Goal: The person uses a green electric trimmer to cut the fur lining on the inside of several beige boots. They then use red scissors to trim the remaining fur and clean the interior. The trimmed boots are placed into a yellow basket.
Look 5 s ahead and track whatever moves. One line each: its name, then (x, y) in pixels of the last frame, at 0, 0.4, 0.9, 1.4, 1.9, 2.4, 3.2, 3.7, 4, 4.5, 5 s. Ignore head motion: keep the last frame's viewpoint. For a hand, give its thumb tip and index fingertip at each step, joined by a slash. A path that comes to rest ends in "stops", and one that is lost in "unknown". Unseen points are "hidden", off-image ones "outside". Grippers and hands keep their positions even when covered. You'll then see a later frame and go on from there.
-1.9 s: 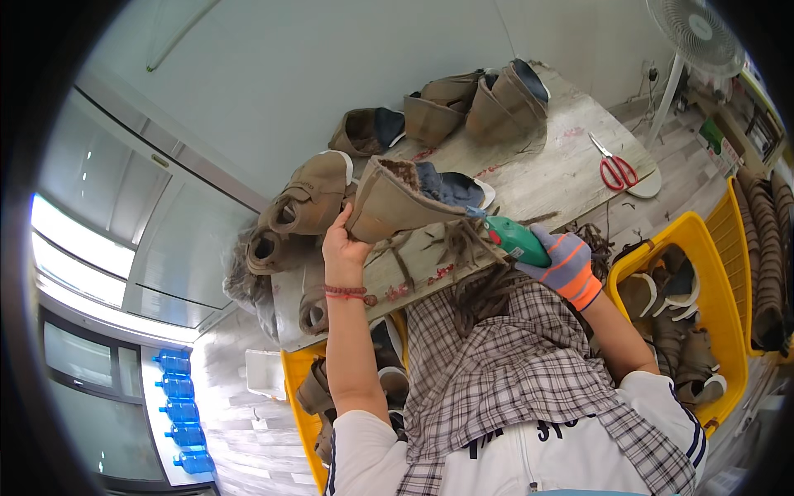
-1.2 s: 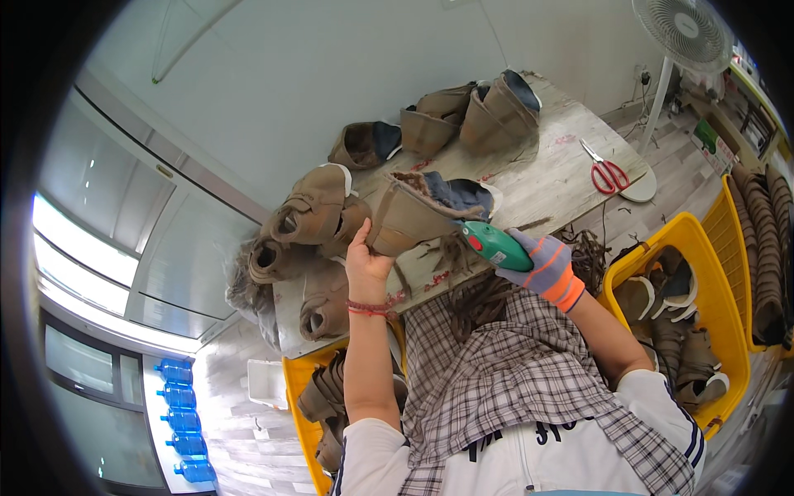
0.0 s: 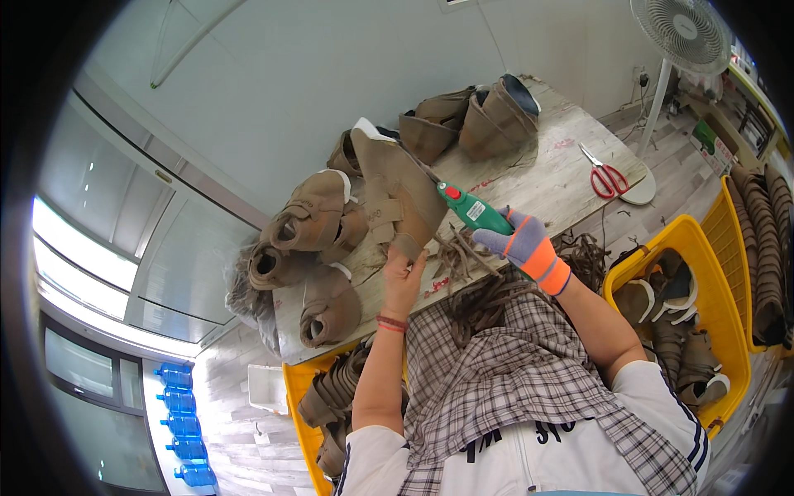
green electric trimmer: (475, 212) (481, 200) (549, 189) (565, 200) (509, 218) (502, 241) (487, 230) (487, 214) (493, 204) (489, 205) (521, 202)
beige boot upper: (399, 192) (421, 209) (319, 145) (352, 165) (352, 165) (352, 165) (352, 165) (352, 165) (352, 165) (352, 165) hidden
beige boot upper: (490, 126) (490, 126) (490, 126) (503, 126) (399, 181) (400, 208) (411, 188) (412, 188) (425, 188) (425, 207) (366, 173)
left hand: (423, 255)/(421, 248) (439, 278)/(441, 268) (342, 175)/(330, 168) (497, 141)/(489, 140) (353, 177)/(365, 171) (354, 208)/(365, 201) (383, 222)/(384, 198) (422, 242)/(420, 229) (436, 253)/(439, 238) (441, 275)/(446, 259) (393, 225)/(381, 208)
right hand: (478, 236)/(490, 229) (482, 219)/(490, 218) (546, 206)/(552, 209) (560, 217)/(567, 216) (513, 243)/(528, 209) (512, 265)/(520, 225) (490, 260)/(501, 222) (490, 243)/(497, 218) (495, 226)/(500, 217) (491, 227)/(498, 222) (522, 223)/(528, 220)

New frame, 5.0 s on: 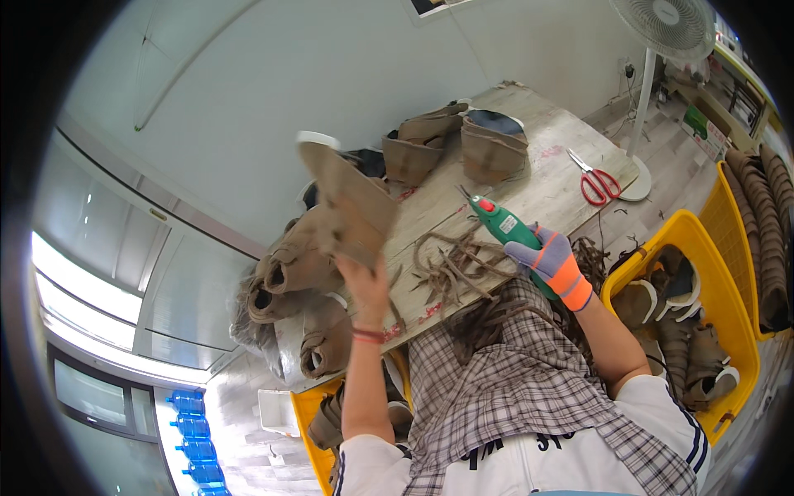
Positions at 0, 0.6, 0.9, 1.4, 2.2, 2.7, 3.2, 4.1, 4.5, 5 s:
green electric trimmer: (505, 224) (566, 223) (549, 223) (482, 249) (467, 269) (461, 263) (455, 252) (468, 219) (529, 204) (555, 214)
beige boot upper: (349, 205) (337, 191) stops
beige boot upper: (493, 154) (490, 148) (446, 151) (347, 228) (368, 251) (369, 239) (372, 228) (403, 224) (305, 194) (312, 232)
left hand: (379, 258)/(366, 242) (480, 157)/(474, 159) (433, 168)/(426, 158) (299, 244)/(306, 233) (319, 262)/(327, 252) (342, 271)/(340, 245) (378, 280)/(366, 256) (428, 306)/(434, 288) (321, 239)/(310, 229) (442, 186)/(441, 183)
right hand: (507, 247)/(514, 241) (564, 241)/(569, 240) (545, 243)/(554, 236) (491, 274)/(500, 233) (479, 293)/(484, 248) (470, 294)/(477, 246) (461, 287)/(469, 242) (471, 245)/(479, 231) (528, 226)/(533, 221) (551, 236)/(563, 226)

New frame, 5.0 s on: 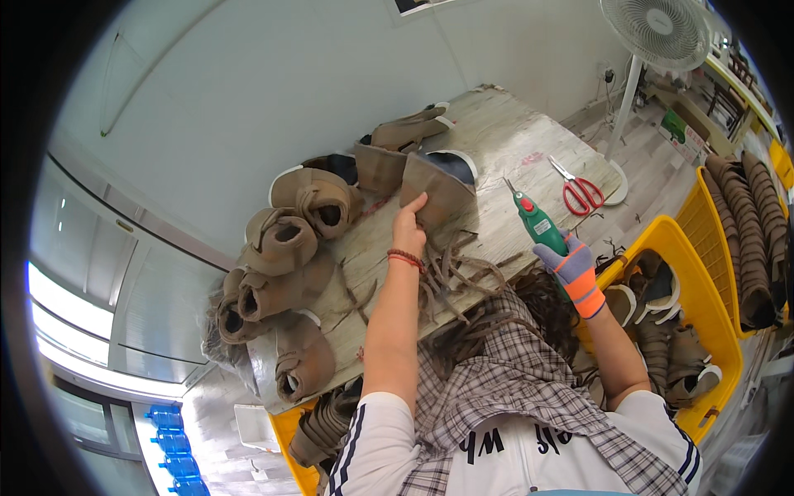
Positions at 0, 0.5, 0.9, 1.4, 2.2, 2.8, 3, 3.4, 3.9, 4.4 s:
green electric trimmer: (540, 226) (501, 263) (490, 278) (483, 274) (468, 263) (476, 267) (479, 265) (482, 262) (485, 243) (512, 216)
beige boot upper: (437, 188) (375, 239) (381, 255) (394, 250) (382, 246) (395, 249) (402, 248) (408, 242) (408, 220) (442, 217)
left hand: (419, 194)/(417, 190) (328, 230)/(339, 222) (337, 244)/(348, 236) (351, 246)/(363, 228) (377, 273)/(369, 245) (389, 281)/(380, 254) (402, 279)/(396, 253) (407, 276)/(404, 252) (430, 285)/(428, 269) (447, 286)/(448, 266)
right hand: (536, 249)/(547, 237) (509, 286)/(522, 248) (502, 302)/(513, 264) (492, 302)/(504, 261) (470, 295)/(482, 252) (484, 297)/(494, 258) (481, 298)/(492, 257) (484, 295)/(497, 257) (485, 271)/(493, 255) (514, 237)/(516, 235)

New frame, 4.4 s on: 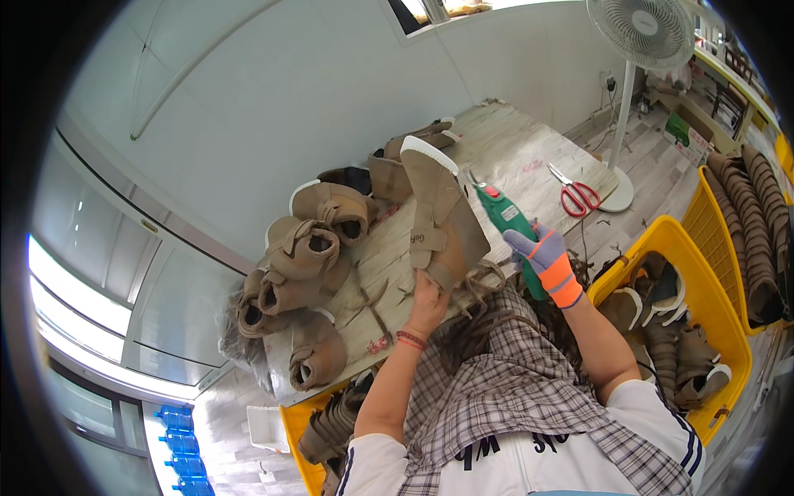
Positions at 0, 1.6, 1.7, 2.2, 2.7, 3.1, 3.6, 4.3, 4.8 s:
green electric trimmer: (506, 216) (478, 264) (476, 268) (474, 270) (467, 267) (459, 262) (457, 271) (459, 265) (462, 254)
beige boot upper: (443, 217) (506, 188) stops
beige boot upper: (388, 177) (360, 244) (362, 248) (379, 252) (379, 250) (371, 245) (364, 251) (374, 250) (375, 233)
left hand: (452, 284)/(452, 265) (315, 247)/(324, 240) (317, 249)/(325, 242) (333, 255)/(340, 246) (345, 258)/(351, 238) (373, 274)/(363, 249) (371, 285)/(361, 262) (382, 284)/(375, 261) (409, 288)/(403, 272)
right hand: (508, 234)/(512, 233) (487, 288)/(497, 251) (486, 290)/(496, 254) (482, 296)/(493, 256) (473, 296)/(482, 252) (463, 292)/(472, 250) (462, 298)/(470, 257) (465, 295)/(472, 257) (466, 284)/(473, 249)

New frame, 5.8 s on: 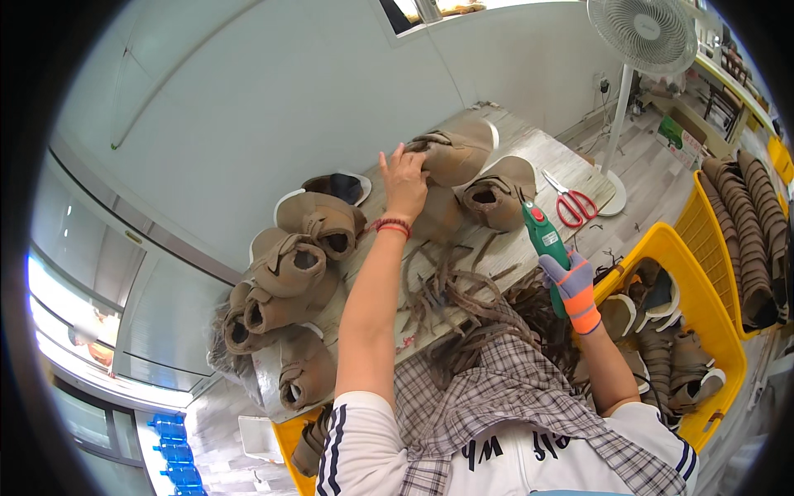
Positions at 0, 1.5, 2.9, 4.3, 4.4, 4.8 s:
green electric trimmer: (545, 237) (512, 261) (461, 291) (468, 257) (472, 252) (496, 233)
beige boot upper: (454, 151) (435, 147) stops
beige boot upper: (437, 216) (374, 239) (343, 280) (376, 222) (377, 220) (420, 224)
left hand: (421, 173)/(421, 156) (358, 252)/(349, 253) (298, 272)/(312, 257) (400, 288)/(397, 270) (408, 290)/(407, 272) (433, 302)/(438, 287)
right hand: (541, 260)/(546, 256) (509, 287)/(522, 267) (473, 314)/(480, 268) (471, 291)/(480, 257) (474, 286)/(483, 257) (496, 265)/(501, 246)

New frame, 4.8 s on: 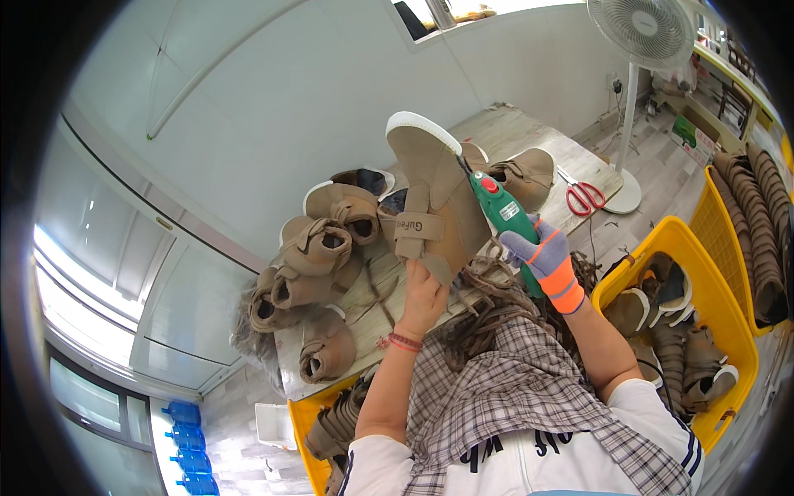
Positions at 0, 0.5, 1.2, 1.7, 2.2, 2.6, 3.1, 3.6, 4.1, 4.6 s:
green electric trimmer: (504, 211) (566, 213) (531, 240) (512, 267) (506, 268) (496, 265) (487, 250) (490, 236) (499, 225) (520, 203)
beige boot upper: (435, 202) (446, 162) (467, 162) stops
beige boot upper: (392, 213) (392, 213) (398, 224) (398, 244) (409, 246) (416, 240) (419, 218) (423, 207) (432, 207) (428, 198)
left hand: (448, 277)/(452, 263) (411, 174)/(407, 168) (365, 228)/(374, 223) (351, 244)/(360, 237) (360, 248)/(368, 241) (374, 244)/(381, 236) (390, 252)/(390, 230) (425, 260)/(424, 247) (448, 283)/(450, 273) (434, 265)/(435, 252)
right hand: (504, 238)/(509, 224) (563, 234)/(568, 231) (529, 263)/(544, 235) (517, 290)/(528, 254) (515, 293)/(522, 257) (502, 290)/(512, 250) (490, 279)/(501, 244) (491, 265)/(502, 236) (497, 251)/(506, 237) (516, 225)/(521, 220)

